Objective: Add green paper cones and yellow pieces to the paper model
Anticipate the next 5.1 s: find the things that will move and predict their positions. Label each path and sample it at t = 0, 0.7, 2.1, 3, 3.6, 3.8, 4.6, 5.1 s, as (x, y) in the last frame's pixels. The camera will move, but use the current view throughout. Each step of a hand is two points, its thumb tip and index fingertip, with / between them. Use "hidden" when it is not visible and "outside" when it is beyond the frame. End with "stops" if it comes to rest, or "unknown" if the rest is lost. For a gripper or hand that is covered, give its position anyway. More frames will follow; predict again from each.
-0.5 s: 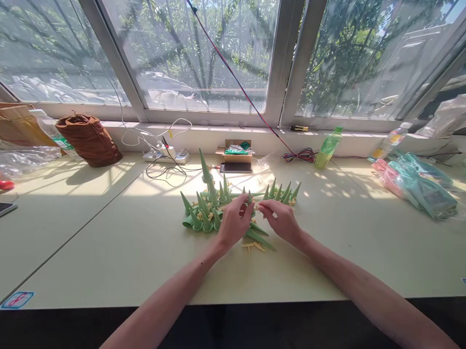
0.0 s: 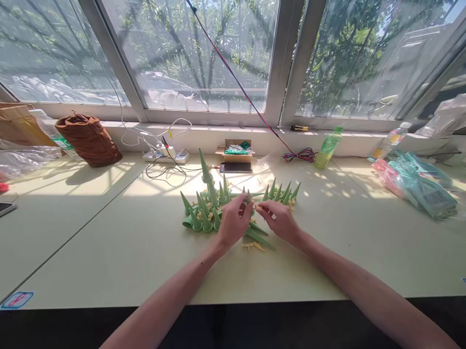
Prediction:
left hand: (254, 204)/(254, 203) (254, 205)/(253, 204) (254, 205)/(254, 204) (255, 205)/(254, 206) (254, 204)/(254, 204) (253, 204)/(253, 204) (255, 205)/(255, 203) (259, 213)/(256, 207)
right hand: (259, 210)/(257, 210) (259, 210)/(256, 210) (258, 211)/(256, 209) (258, 211)/(256, 214) (257, 212)/(256, 211) (257, 213)/(257, 213) (257, 212)/(262, 218) (258, 212)/(265, 221)

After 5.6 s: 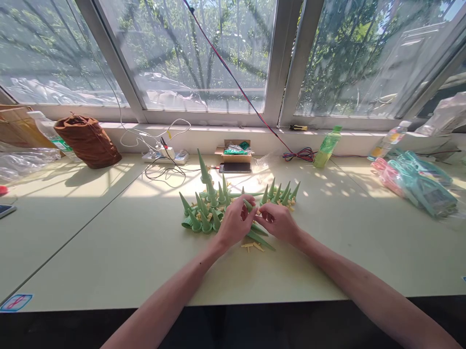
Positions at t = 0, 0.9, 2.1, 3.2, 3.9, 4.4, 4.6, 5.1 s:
left hand: (258, 209)/(256, 205) (253, 200)/(254, 202) (257, 207)/(256, 209) (255, 199)/(254, 207) (261, 206)/(256, 208) (255, 203)/(252, 205) stops
right hand: (254, 216)/(262, 219) (255, 216)/(263, 222) (256, 218)/(264, 225) (257, 219)/(258, 220) (257, 219)/(267, 228) (255, 216)/(261, 219) (255, 215)/(257, 215) (255, 217)/(260, 223)

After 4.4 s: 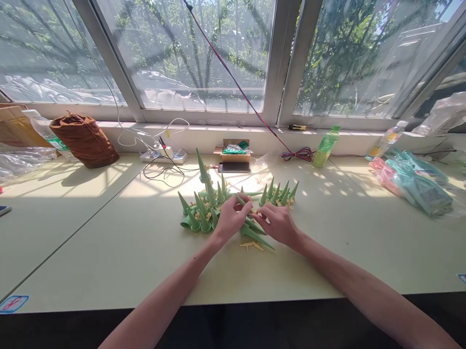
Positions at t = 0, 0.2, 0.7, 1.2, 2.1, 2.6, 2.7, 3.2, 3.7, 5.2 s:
green paper cone: (243, 203) (244, 203) (247, 205) (247, 205) (252, 207) (258, 203) (258, 202) (254, 200) (258, 198) (258, 196)

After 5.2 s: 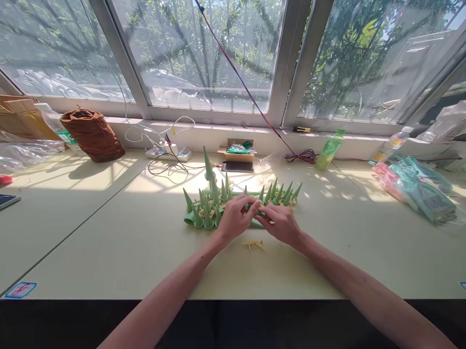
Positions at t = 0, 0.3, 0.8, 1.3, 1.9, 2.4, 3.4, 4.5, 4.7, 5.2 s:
green paper cone: (256, 225) (256, 225) (256, 225) (251, 221) (258, 213) stops
green paper cone: hidden hidden (254, 201) (259, 190) (249, 186) (254, 193) (256, 195) (247, 193) stops
small yellow paper piece: hidden hidden hidden hidden hidden hidden (253, 239) (248, 226) (250, 221) (263, 206)
bunch of yellow paper strips: (253, 244) (253, 244) (253, 244) (253, 244) (253, 244) (253, 244) (250, 241) (247, 229) (249, 223) (249, 223)
left hand: (259, 203)/(258, 209) (260, 205)/(259, 210) (257, 199)/(256, 199) (254, 197)/(259, 194) (255, 196)/(253, 197) (259, 200)/(254, 199) (258, 204)/(254, 204) (251, 197)/(248, 202) (251, 196)/(245, 203) (256, 198)/(252, 205)
right hand: (256, 216)/(259, 216) (258, 213)/(260, 214) (263, 208)/(263, 202) (252, 226)/(254, 224) (261, 213)/(263, 214) (262, 218)/(268, 219) (258, 239)/(260, 242) (249, 224)/(250, 228) (253, 220)/(253, 222) (267, 206)/(267, 205)

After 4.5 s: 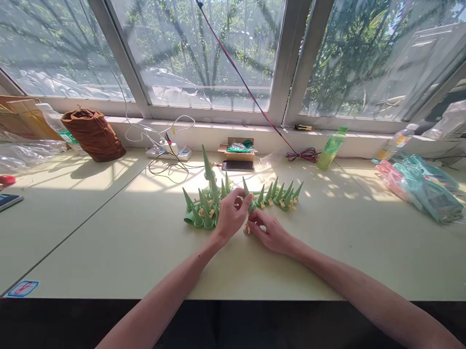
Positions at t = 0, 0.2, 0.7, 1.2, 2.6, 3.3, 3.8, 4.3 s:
small yellow paper piece: (248, 226) (251, 221) (264, 205) stops
left hand: (252, 196)/(248, 201) (251, 195)/(245, 202) (256, 197)/(252, 204) (257, 198)/(253, 205) (258, 199)/(255, 205) (258, 200)/(253, 206) (258, 202)/(252, 207) (259, 204)/(253, 209)
right hand: (250, 224)/(251, 227) (254, 219)/(254, 222) (268, 205)/(267, 205) (266, 207)/(264, 206) (265, 207)/(263, 204) (262, 208)/(258, 204) (262, 207)/(264, 215) (263, 207)/(272, 221)

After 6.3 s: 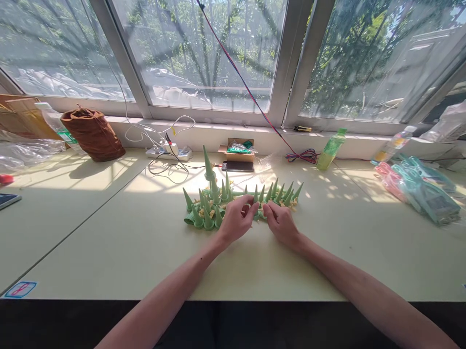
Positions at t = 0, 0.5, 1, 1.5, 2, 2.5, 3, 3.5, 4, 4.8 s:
green paper cone: (256, 197) (260, 201) (259, 207) (262, 222) (261, 210) (257, 208) (259, 196) (259, 198) (263, 202) (269, 222)
left hand: (260, 205)/(256, 210) (256, 202)/(258, 202) (260, 202)/(259, 204) (262, 207)/(258, 202) (257, 200)/(255, 202) (254, 196)/(257, 228) (262, 202)/(253, 221) (266, 211)/(258, 212) (262, 207)/(262, 203) (268, 210)/(261, 219)
right hand: (264, 206)/(269, 219) (269, 203)/(271, 215) (271, 205)/(271, 215) (270, 203)/(274, 217) (273, 201)/(273, 214) (269, 207)/(268, 216) (270, 206)/(272, 217) (270, 205)/(275, 218) (274, 201)/(275, 214) (274, 203)/(276, 216)

